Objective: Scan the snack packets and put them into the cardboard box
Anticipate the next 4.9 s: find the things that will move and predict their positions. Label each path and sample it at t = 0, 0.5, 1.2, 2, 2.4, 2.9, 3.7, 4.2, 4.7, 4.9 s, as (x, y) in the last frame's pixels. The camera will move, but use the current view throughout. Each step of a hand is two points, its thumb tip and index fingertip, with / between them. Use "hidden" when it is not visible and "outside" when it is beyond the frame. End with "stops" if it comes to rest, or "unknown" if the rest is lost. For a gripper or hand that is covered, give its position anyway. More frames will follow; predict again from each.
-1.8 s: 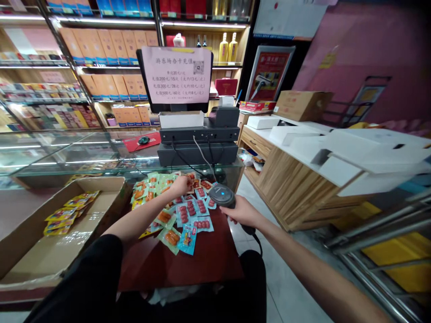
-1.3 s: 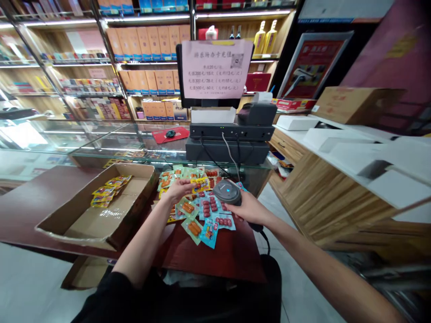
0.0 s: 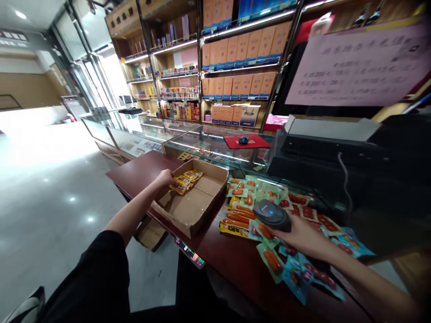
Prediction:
dark gray barcode scanner: (271, 214) (292, 217) outside (393, 270) (377, 255) (343, 234) (319, 225) (261, 206) (258, 204) (277, 206)
yellow snack packet: (177, 187) (182, 188) (192, 190) stops
yellow snack packet: (333, 225) (333, 225) (333, 225) (313, 223) (307, 217) (297, 211) (274, 192) (179, 185) (180, 191) (180, 191)
left hand: (176, 184)/(175, 180) (203, 180)/(204, 178) (315, 221)/(314, 218) (304, 226)/(309, 227) (301, 209)/(300, 209) (289, 204)/(282, 201) (266, 188)/(261, 185) (187, 173)/(184, 173) (183, 171)/(183, 168) (207, 173)/(207, 169)
right hand: (268, 228)/(266, 219) (292, 234)/(287, 223) (421, 299)/(430, 304) (386, 288)/(390, 289) (363, 268)/(371, 276) (335, 251)/(330, 243) (316, 242)/(310, 233) (261, 220)/(258, 211) (256, 217)/(253, 208) (278, 223)/(274, 211)

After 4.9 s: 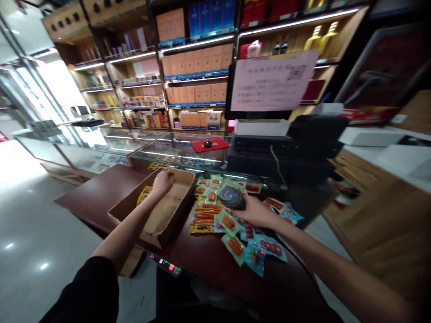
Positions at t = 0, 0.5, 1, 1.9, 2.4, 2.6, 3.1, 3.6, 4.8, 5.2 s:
dark gray barcode scanner: (232, 197) (315, 216) (340, 230) (272, 214) (266, 214) (264, 215) (222, 205) (208, 201) (301, 221) (296, 212)
yellow snack packet: hidden (279, 206) (287, 212) (241, 195) (237, 199) (227, 195) (165, 178) (158, 184) stops
yellow snack packet: hidden hidden hidden hidden hidden hidden hidden hidden (263, 207) (257, 194)
left hand: (174, 179)/(175, 175) (262, 194)/(263, 191) (283, 215)/(288, 210) (238, 196)/(228, 194) (234, 198)/(224, 195) (224, 193)/(215, 191) (169, 177)/(161, 175) (156, 180)/(156, 176) (254, 212)/(255, 204) (241, 190)/(241, 196)
right hand: (233, 212)/(231, 202) (309, 231)/(314, 236) (333, 243)/(340, 248) (270, 231)/(265, 218) (264, 229)/(260, 221) (261, 230)/(256, 221) (221, 217)/(220, 210) (207, 212)/(206, 207) (296, 230)/(295, 217) (290, 225)/(292, 220)

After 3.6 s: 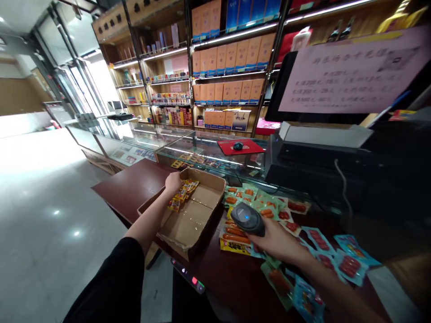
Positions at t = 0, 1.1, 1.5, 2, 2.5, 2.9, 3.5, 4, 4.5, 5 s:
dark gray barcode scanner: (248, 219) (398, 277) (395, 266) (334, 277) (335, 277) (295, 257) (274, 241) (312, 256) outside outside
yellow snack packet: hidden (302, 232) (299, 218) (287, 228) (285, 227) (208, 187) (190, 181) (189, 184) stops
left hand: (182, 181)/(182, 177) (302, 239)/(302, 229) (289, 210)/(286, 217) (283, 228)/(272, 223) (283, 228)/(272, 223) (209, 186)/(204, 184) (190, 179)/(188, 176) (219, 177)/(218, 174) (306, 213)/(306, 211) (304, 214)/(302, 216)
right hand: (248, 234)/(245, 226) (390, 291)/(383, 268) (387, 285)/(385, 275) (337, 302)/(327, 280) (336, 302)/(326, 281) (296, 277)/(290, 264) (277, 258)/(270, 247) (317, 278)/(308, 265) outside outside

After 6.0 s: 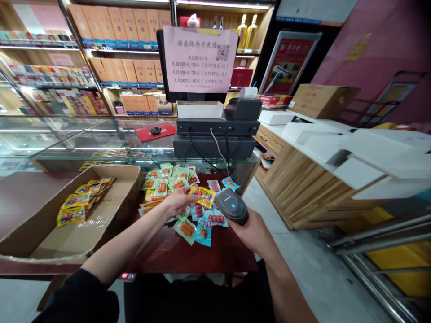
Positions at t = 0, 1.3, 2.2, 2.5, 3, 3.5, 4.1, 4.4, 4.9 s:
dark gray barcode scanner: (232, 206) (221, 207) (176, 200) (206, 195) (241, 209) (240, 209) (247, 210) (247, 210) (243, 210)
yellow snack packet: (203, 196) (162, 175) (84, 188) stops
left hand: (203, 198)/(201, 191) (158, 178)/(155, 177) (82, 182)/(80, 179) (126, 173)/(125, 167) (189, 185)/(190, 180) (164, 190)/(170, 190) (193, 199)/(196, 197) (197, 204)/(204, 201) (183, 190)/(186, 183)
right hand: (228, 218)/(227, 208) (215, 218)/(216, 209) (174, 211)/(176, 205) (202, 207)/(204, 201) (236, 219)/(238, 213) (235, 219)/(236, 213) (241, 219)/(242, 213) stops

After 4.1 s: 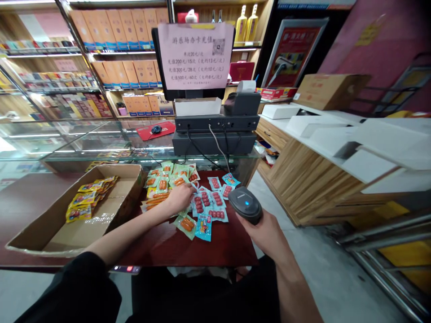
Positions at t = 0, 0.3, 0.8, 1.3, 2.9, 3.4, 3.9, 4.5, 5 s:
dark gray barcode scanner: (245, 205) (245, 204) (241, 204) (222, 199) (193, 199) (188, 199) (207, 194) (223, 198) (227, 199)
lime green snack packet: (179, 181) (179, 181) (182, 180) (169, 176) (123, 172) (128, 182) stops
left hand: (192, 195)/(196, 194) (197, 200)/(204, 197) (183, 187)/(186, 180) (176, 179)/(178, 173) (128, 170)/(124, 172) (128, 180)/(125, 182) (151, 171)/(150, 168) (181, 181)/(185, 175) (185, 184)/(187, 176)
right hand: (239, 213)/(241, 207) (239, 214)/(240, 209) (237, 213)/(238, 209) (219, 211)/(219, 202) (190, 210)/(191, 203) (184, 209)/(187, 203) (202, 206)/(204, 198) (220, 211)/(220, 202) (225, 210)/(225, 205)

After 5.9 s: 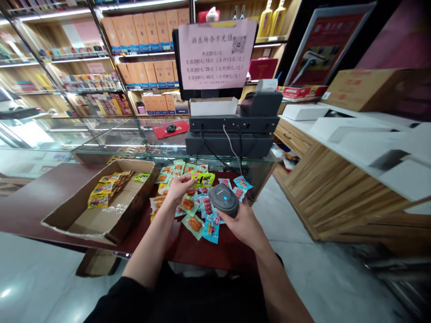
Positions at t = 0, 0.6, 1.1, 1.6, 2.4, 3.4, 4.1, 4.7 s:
dark gray barcode scanner: (224, 199) (223, 200) (193, 197) (186, 198) (228, 201) (247, 208) (248, 210) (226, 203)
lime green snack packet: (203, 180) (200, 180) (135, 170) (129, 174) (136, 183) stops
lime green snack packet: hidden hidden hidden hidden (186, 174) (197, 178) (221, 185) (174, 170)
left hand: (199, 179)/(194, 180) (194, 178)/(190, 179) (135, 169)/(131, 170) (134, 172)/(133, 171) (191, 177)/(187, 176) (196, 174)/(197, 174) (220, 188)/(215, 184) (172, 173)/(169, 170)
right hand: (220, 210)/(219, 201) (220, 210)/(219, 202) (189, 207)/(191, 200) (182, 209)/(185, 202) (223, 212)/(224, 204) (243, 219)/(240, 212) (244, 221)/(241, 213) (222, 213)/(223, 204)

